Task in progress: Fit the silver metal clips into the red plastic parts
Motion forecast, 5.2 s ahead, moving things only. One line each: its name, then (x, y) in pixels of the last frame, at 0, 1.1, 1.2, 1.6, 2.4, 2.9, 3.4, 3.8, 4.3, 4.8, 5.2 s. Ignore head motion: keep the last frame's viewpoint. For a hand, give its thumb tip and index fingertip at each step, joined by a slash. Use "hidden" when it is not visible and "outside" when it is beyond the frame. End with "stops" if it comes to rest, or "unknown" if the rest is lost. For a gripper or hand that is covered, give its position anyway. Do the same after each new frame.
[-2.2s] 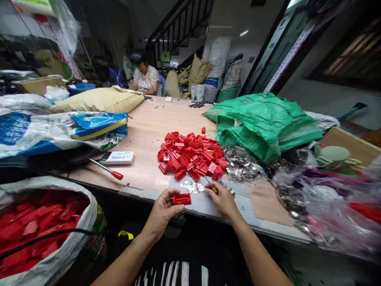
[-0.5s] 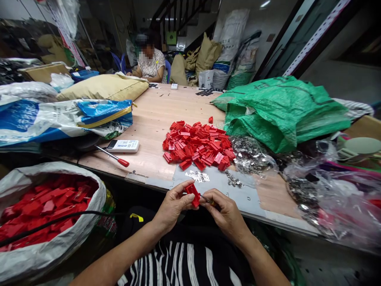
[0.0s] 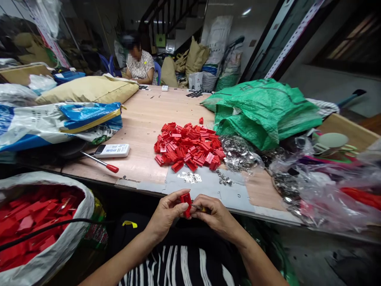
red plastic part: (186, 205) (186, 201) (186, 200) (183, 195) (182, 200) (185, 205) (188, 212) (186, 203) (181, 197) (185, 203) (183, 196)
small yellow-handled screwdriver: (201, 209) (225, 182) (226, 183) (219, 188) (200, 198) (201, 197) (201, 206) (207, 201) (210, 183) (198, 192) (201, 189)
left hand: (189, 204)/(189, 190) (191, 205)/(184, 192) (192, 206)/(184, 194) (189, 200)/(184, 187) (186, 204)/(184, 190) (189, 209)/(189, 196) (192, 218)/(193, 204) (189, 207)/(183, 196) (187, 201)/(183, 190) (189, 206)/(190, 195) (189, 201)/(185, 190)
right hand: (192, 213)/(190, 216) (224, 183)/(224, 183) (223, 183)/(223, 185) (212, 187)/(211, 188) (192, 199)/(187, 201) (190, 199)/(196, 201) (196, 209)/(195, 207) (200, 201)/(199, 199) (207, 187)/(208, 188) (189, 194)/(190, 193) (198, 189)/(195, 189)

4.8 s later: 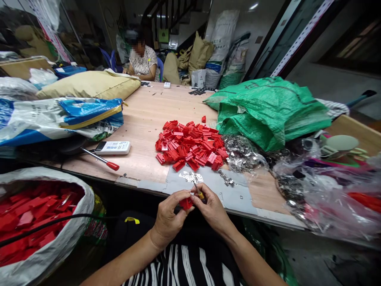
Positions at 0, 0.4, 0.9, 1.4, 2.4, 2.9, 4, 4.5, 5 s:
red plastic part: (186, 203) (184, 197) (181, 188) stops
small yellow-handled screwdriver: (199, 193) (203, 190) (199, 194) (194, 196) (192, 195) (190, 195) hidden hidden hidden
left hand: (190, 207)/(192, 196) (191, 202)/(186, 190) (184, 193)/(189, 182) (184, 193)/(189, 183) (185, 194)/(188, 184) (184, 194)/(187, 185) (182, 194)/(189, 186) (184, 195)/(190, 186) (186, 194)/(187, 185)
right hand: (191, 194)/(192, 194) (200, 189)/(196, 189) (196, 194)/(189, 191) (195, 196)/(188, 194) stops

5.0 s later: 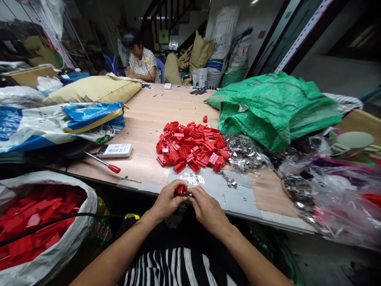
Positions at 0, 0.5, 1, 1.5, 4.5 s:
red plastic part: (181, 191) (181, 192) (179, 191) (155, 180) (130, 167)
left hand: (186, 196)/(188, 187) (178, 185)/(180, 186) (177, 184)/(179, 185) (160, 176)/(157, 175) (222, 283)/(221, 221)
right hand: (192, 197)/(186, 195) (189, 195)/(182, 182) (188, 188)/(182, 185) (189, 182)/(186, 171) (236, 182)/(237, 184)

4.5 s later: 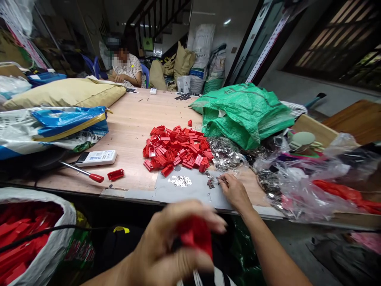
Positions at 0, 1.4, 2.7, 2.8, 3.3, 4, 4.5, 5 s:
red plastic part: (195, 236) (176, 201) (177, 202) (176, 202) (177, 203) (178, 205) (179, 205) (179, 209)
small yellow-handled screwdriver: hidden (191, 201) (194, 201) (194, 200) (198, 199) (200, 200) (197, 200) (195, 204)
left hand: (205, 271)/(202, 215) (182, 206)/(179, 192) (182, 207)/(180, 193) (182, 206)/(180, 193) (181, 207)/(181, 195) (183, 207)/(181, 195) (185, 209)/(182, 197) (187, 214)/(184, 202)
right hand: (219, 180)/(220, 181) (188, 200)/(185, 201) (187, 200)/(186, 201) (186, 199)/(188, 204) (186, 198)/(189, 204) (188, 198)/(190, 202) (184, 201)/(190, 202) (186, 205)/(187, 202)

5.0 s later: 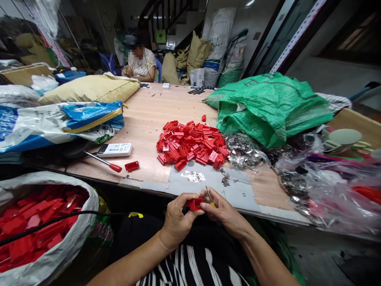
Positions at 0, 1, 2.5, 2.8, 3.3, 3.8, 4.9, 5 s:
red plastic part: (195, 204) (173, 186) (180, 191) (181, 192) (182, 188) (183, 188) (182, 192) (182, 191)
small yellow-handled screwdriver: (211, 201) (194, 177) (195, 191) (204, 190) (198, 194) (195, 196) hidden hidden
left hand: (202, 210)/(200, 198) (176, 187)/(172, 176) (180, 190)/(181, 177) (183, 191)/(182, 178) (186, 195)/(187, 184) (186, 194)/(189, 183) (180, 185)/(178, 191) (179, 185)/(180, 190)
right hand: (202, 202)/(202, 199) (194, 178)/(192, 179) (186, 198)/(187, 200) (191, 196)/(190, 188) (195, 196)/(190, 192) (195, 196)/(189, 195) (190, 197)/(182, 184) (190, 197)/(183, 184)

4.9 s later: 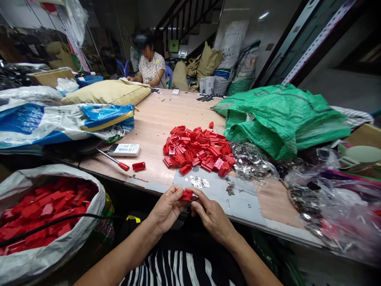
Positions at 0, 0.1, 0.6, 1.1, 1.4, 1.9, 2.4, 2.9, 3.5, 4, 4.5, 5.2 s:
red plastic part: (186, 195) (186, 195) (186, 196) (150, 171) stops
red plastic part: hidden hidden hidden (224, 169) (206, 176) (186, 197) (188, 198) (189, 200) (193, 208) (192, 208) (194, 217) (193, 205)
small yellow-handled screwdriver: hidden hidden hidden hidden hidden (226, 198) (250, 191) (248, 194) (209, 203) (206, 203) (206, 200) (211, 203)
small silver metal clip: hidden hidden hidden hidden hidden hidden hidden (230, 191) (198, 200) (196, 200) (198, 207) hidden
left hand: (184, 189)/(181, 194) (183, 189)/(183, 193) (184, 189)/(181, 194) (157, 176)/(142, 164) (177, 189)/(171, 173) (187, 193)/(191, 190) (186, 195)/(189, 187) (185, 192)/(192, 190) (191, 196)/(193, 199) (191, 197)/(193, 201) (195, 202)/(195, 204) (197, 211)/(200, 200)
right hand: (193, 202)/(186, 188) (193, 201)/(186, 188) (197, 192)/(188, 190) (223, 172)/(226, 162) (204, 180)/(206, 172) (217, 196)/(214, 188) (244, 190)/(242, 191) (235, 191)/(233, 191) (203, 202)/(195, 204) (201, 202)/(194, 205) (198, 206)/(204, 205) (200, 204)/(202, 200)

